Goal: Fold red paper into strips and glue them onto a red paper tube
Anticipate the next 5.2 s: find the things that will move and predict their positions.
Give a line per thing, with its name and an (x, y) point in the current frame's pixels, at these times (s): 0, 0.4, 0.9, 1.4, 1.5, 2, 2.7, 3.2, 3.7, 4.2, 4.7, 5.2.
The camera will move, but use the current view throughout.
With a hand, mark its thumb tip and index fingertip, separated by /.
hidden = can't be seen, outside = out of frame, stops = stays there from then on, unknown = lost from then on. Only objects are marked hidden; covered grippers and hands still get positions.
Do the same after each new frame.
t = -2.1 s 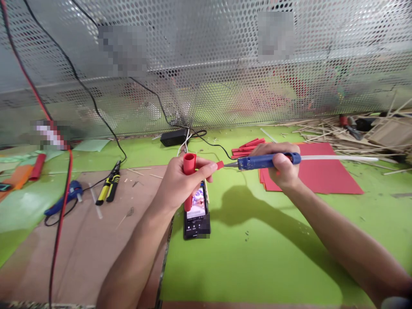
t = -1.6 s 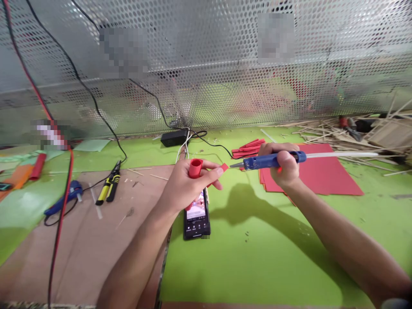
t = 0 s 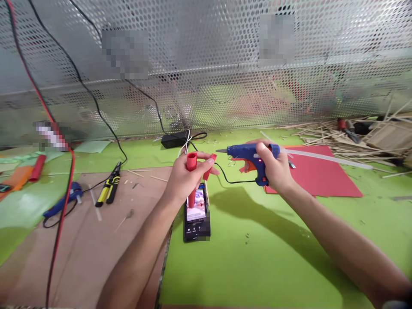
blue hot glue gun: (251, 153) (254, 154) (252, 158) (255, 159) (253, 160) (255, 160) (255, 157) (253, 159) (254, 161) (254, 162) (258, 165) (256, 169)
right hand: (255, 142)/(248, 151) (256, 146)/(250, 150) (253, 154)/(246, 151) (252, 155)/(247, 156) (250, 157)/(247, 157) (250, 159)/(247, 157) (254, 150)/(248, 154) (250, 155)/(245, 156) (241, 163)/(243, 157) (241, 165)/(244, 159) (246, 167)/(246, 159) (244, 173)/(243, 163)

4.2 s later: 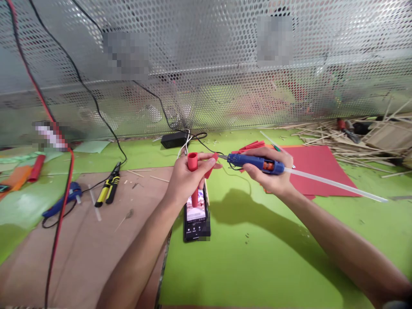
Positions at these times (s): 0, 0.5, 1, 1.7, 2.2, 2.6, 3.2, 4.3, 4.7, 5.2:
blue hot glue gun: (254, 162) (258, 165) (256, 169) stops
red paper tube: (194, 177) (191, 176) (190, 171) stops
right hand: (241, 165)/(244, 159) (246, 167)/(246, 159) (244, 173)/(243, 163) stops

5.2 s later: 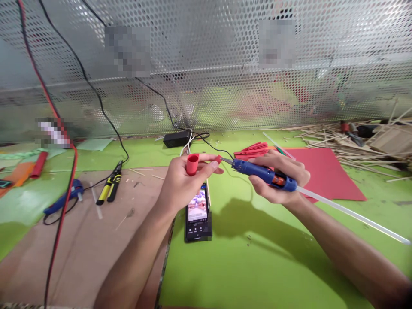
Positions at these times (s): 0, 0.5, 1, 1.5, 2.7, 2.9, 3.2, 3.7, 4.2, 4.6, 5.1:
red paper tube: (191, 168) (192, 169) (193, 169) (192, 168) (190, 167) (187, 167) (188, 168) (194, 171) (199, 173) (200, 175) (199, 178)

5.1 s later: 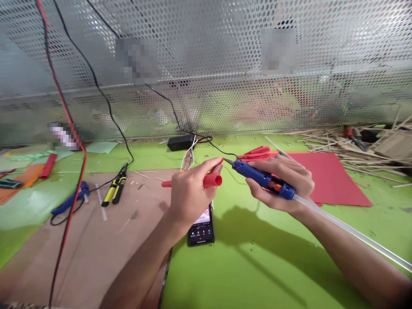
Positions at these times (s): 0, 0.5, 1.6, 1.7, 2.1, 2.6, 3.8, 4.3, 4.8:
blue hot glue gun: (262, 179) (265, 175) (265, 178) (264, 177) (265, 180) (265, 180) (265, 152) (275, 150) (259, 187)
red paper tube: (203, 181) (203, 178) (200, 175) (199, 175) (201, 175) (198, 173) (201, 188) (220, 201) (215, 199)
folded red paper strip: (220, 162) (219, 160) (221, 161) (220, 161) (221, 161) (220, 161) (228, 157) (247, 173) (237, 170)
left hand: (219, 168)/(222, 160) (218, 166)/(221, 160) (222, 166)/(223, 160) (221, 165)/(222, 160) (223, 165)/(224, 160) (223, 164)/(223, 160) (229, 176)/(238, 174) (241, 195)/(256, 191) (242, 176)/(233, 178)
right hand: (247, 178)/(250, 168) (250, 176)/(252, 167) (250, 179)/(251, 167) (249, 179)/(251, 167) (250, 179)/(250, 168) (250, 180)/(250, 168) (250, 155)/(255, 136) (255, 156)/(266, 129) (254, 184)/(258, 169)

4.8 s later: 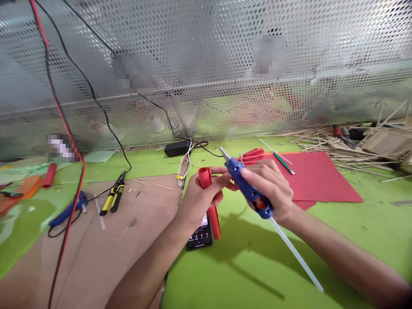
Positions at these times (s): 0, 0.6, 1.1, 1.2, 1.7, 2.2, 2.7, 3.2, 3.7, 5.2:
blue hot glue gun: (248, 188) (257, 181) (270, 181) (268, 184) (270, 184) (270, 185) (268, 185) (268, 186) (268, 185) (266, 196)
red paper tube: (210, 202) (202, 195) (194, 179) stops
folded red paper strip: (229, 173) (220, 170) (214, 175) (217, 176) (217, 173) (218, 175) (218, 175) (218, 176) (217, 175) (211, 166)
left hand: (234, 179)/(226, 181) (225, 177)/(215, 158) (215, 170)/(216, 164) (216, 171)/(218, 167) (222, 178)/(224, 170) (224, 182)/(227, 174) (224, 183)/(227, 175) (224, 183)/(227, 175) (225, 183)/(227, 174) (221, 178)/(222, 169)
right hand: (245, 186)/(245, 172) (247, 180)/(246, 158) (260, 199)/(250, 172) (260, 195)/(250, 176) (259, 186)/(255, 178) (258, 187)/(255, 179) (257, 186)/(256, 182) (255, 187)/(255, 181) (256, 186)/(255, 181) (250, 198)/(256, 189)

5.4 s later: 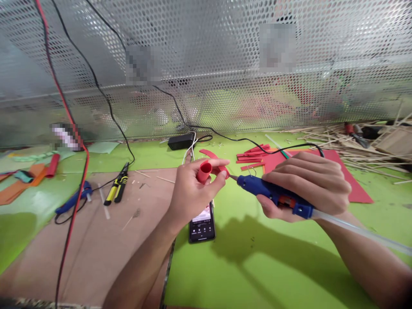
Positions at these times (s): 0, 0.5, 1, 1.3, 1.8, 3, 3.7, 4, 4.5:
blue hot glue gun: (274, 193) (272, 199) (266, 197) (265, 199) (278, 189) (236, 169) stops
red paper tube: (203, 173) (202, 173) (206, 175) (206, 176) (195, 170) (192, 174) (217, 197) (219, 201) (216, 186)
folded red paper strip: (218, 160) (212, 155) (210, 154) (210, 154) (206, 153) (213, 163) (241, 183) (245, 192) (271, 193)
left hand: (227, 172)/(229, 163) (226, 170)/(227, 160) (227, 169)/(230, 160) (227, 169)/(229, 160) (219, 165)/(221, 155) (218, 166)/(214, 148) (232, 204)/(243, 156) (230, 207)/(253, 164) (230, 195)/(235, 175)
right hand: (255, 194)/(264, 185) (251, 198)/(263, 192) (243, 205)/(260, 195) (243, 206)/(257, 195) (257, 190)/(267, 182) (234, 179)/(239, 167) (244, 199)/(236, 176) (245, 204)/(239, 185) (267, 202)/(270, 180)

